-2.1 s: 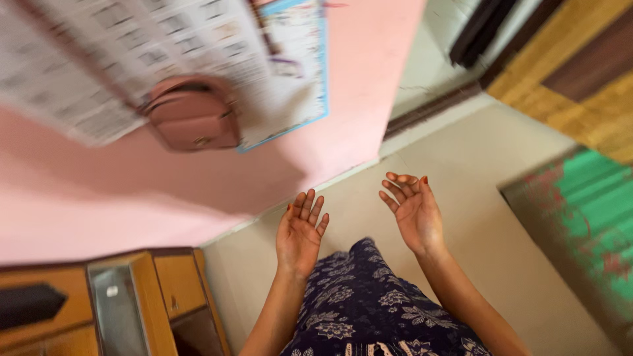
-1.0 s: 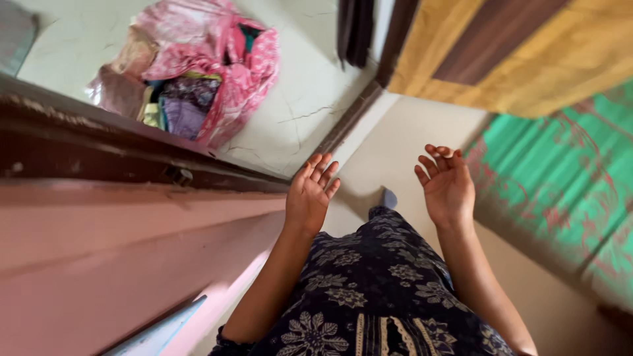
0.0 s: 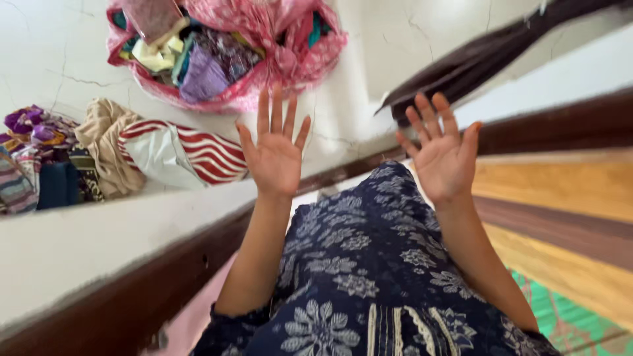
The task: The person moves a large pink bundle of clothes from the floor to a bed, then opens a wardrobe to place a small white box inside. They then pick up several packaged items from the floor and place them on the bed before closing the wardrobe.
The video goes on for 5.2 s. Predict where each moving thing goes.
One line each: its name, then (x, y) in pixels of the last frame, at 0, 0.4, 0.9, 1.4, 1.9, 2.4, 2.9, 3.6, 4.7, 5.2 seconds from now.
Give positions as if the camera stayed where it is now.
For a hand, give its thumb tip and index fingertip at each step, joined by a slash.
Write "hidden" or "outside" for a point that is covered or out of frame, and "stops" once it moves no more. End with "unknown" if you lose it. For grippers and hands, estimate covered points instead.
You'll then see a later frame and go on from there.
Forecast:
large pink cloth bundle of clothes: (229, 47) (229, 47) (229, 47) (229, 47) (229, 47) (229, 47) (255, 33) (234, 17) outside outside
left hand: (238, 125)/(264, 92) (195, 96)/(213, 61) (173, 33)/outside (125, 1)/outside (183, 19)/(194, 27) (234, 65)/(228, 67) (250, 95)/(237, 89) (235, 80)/(237, 84) (212, 61)/(215, 63) (277, 86)/(277, 87)
right hand: (479, 122)/(437, 97) outside outside outside outside (276, 23)/(283, 32) (278, 42)/(283, 48) (269, 27)/(268, 31) outside outside/(277, 4)

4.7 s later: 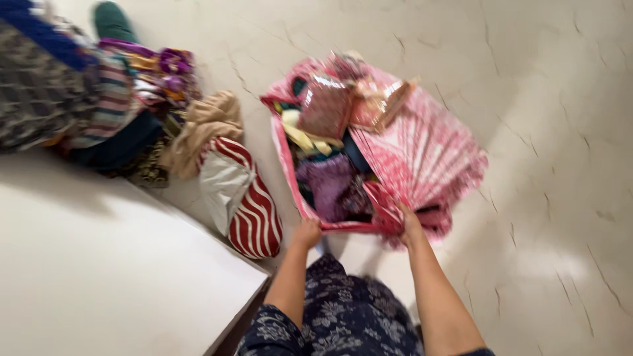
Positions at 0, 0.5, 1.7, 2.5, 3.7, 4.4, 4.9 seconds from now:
large pink cloth bundle of clothes: (374, 153) (380, 215) (350, 330) outside outside outside outside
left hand: (320, 225)/(321, 223) (342, 303)/(341, 296) outside outside outside outside outside
right hand: (397, 199)/(387, 198) (415, 259)/(403, 260) outside outside outside outside outside

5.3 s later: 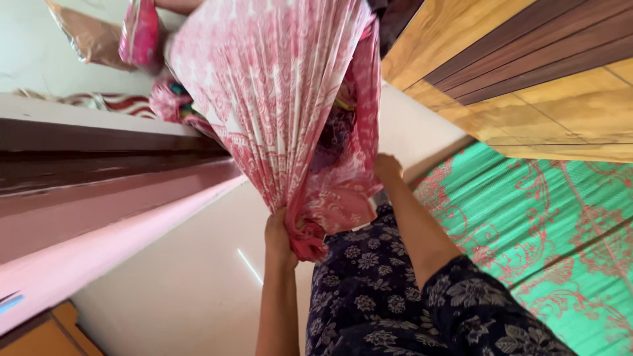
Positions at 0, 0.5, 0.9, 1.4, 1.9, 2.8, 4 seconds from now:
large pink cloth bundle of clothes: (282, 104) (313, 115) (326, 127) (286, 167) (275, 196) (265, 162) (356, 243)
left hand: (284, 209)/(294, 207) (276, 225)/(285, 222) (300, 245)/(311, 244) (224, 307)/(239, 302) (196, 337)/(217, 347) (209, 329)/(233, 334) (340, 334)/(332, 341)
right hand: (377, 158)/(376, 160) (386, 216)/(384, 216) (393, 229)/(391, 228) (350, 262)/(349, 260) (332, 286)/(335, 284) (322, 159)/(315, 165) (459, 355)/(449, 344)

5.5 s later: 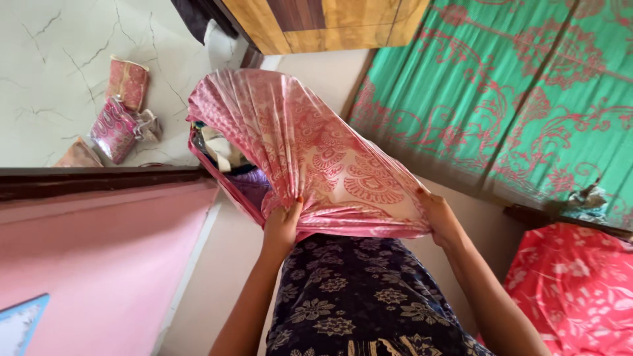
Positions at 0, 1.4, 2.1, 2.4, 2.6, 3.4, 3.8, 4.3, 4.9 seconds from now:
large pink cloth bundle of clothes: (297, 153) outside stops
left hand: (299, 203)/(296, 218) (475, 164)/(476, 168) (434, 122)/(439, 130) (441, 133)/(445, 144) (445, 138)/(450, 148) (587, 179)/(587, 187) outside outside outside
right hand: (420, 191)/(407, 195) (580, 204)/(569, 193) (463, 181)/(455, 177) (488, 193)/(482, 187) (503, 206)/(498, 199) (610, 274)/(608, 263) outside outside outside

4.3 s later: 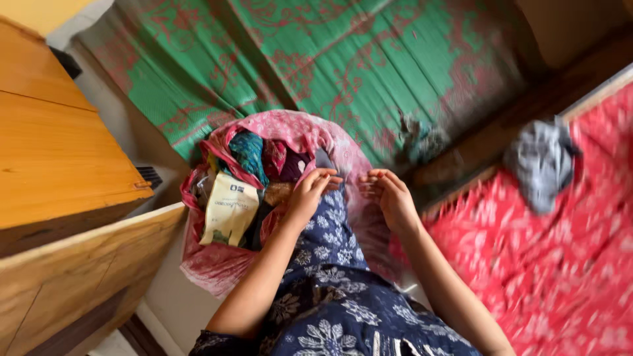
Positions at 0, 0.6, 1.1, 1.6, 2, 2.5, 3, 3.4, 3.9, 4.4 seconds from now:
left hand: (326, 178)/(334, 176) (242, 63)/(252, 62) (212, 60)/(207, 55) (236, 75)/(231, 73) (159, 63)/(153, 64) (215, 36)/(211, 47) (254, 42)/(249, 53) (280, 76)/(273, 83) (240, 84)/(238, 93) (197, 87)/(197, 91)
right hand: (382, 176)/(371, 175) outside/(293, 4) outside outside (117, 15)/(129, 25) (93, 59)/(106, 62) (177, 79)/(187, 80) (190, 87)/(199, 85) (176, 126)/(182, 123) (161, 140)/(165, 140)

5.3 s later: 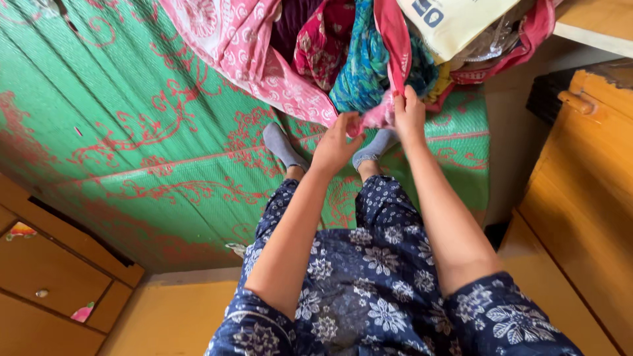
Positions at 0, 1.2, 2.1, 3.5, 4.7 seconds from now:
large pink cloth bundle of clothes: (356, 49) (288, 115) outside outside outside
left hand: (361, 139)/(355, 115) (280, 273)/(284, 252) outside outside (17, 334)/(16, 307)
right hand: (394, 94)/(397, 93) (427, 117)/(428, 117) outside outside outside

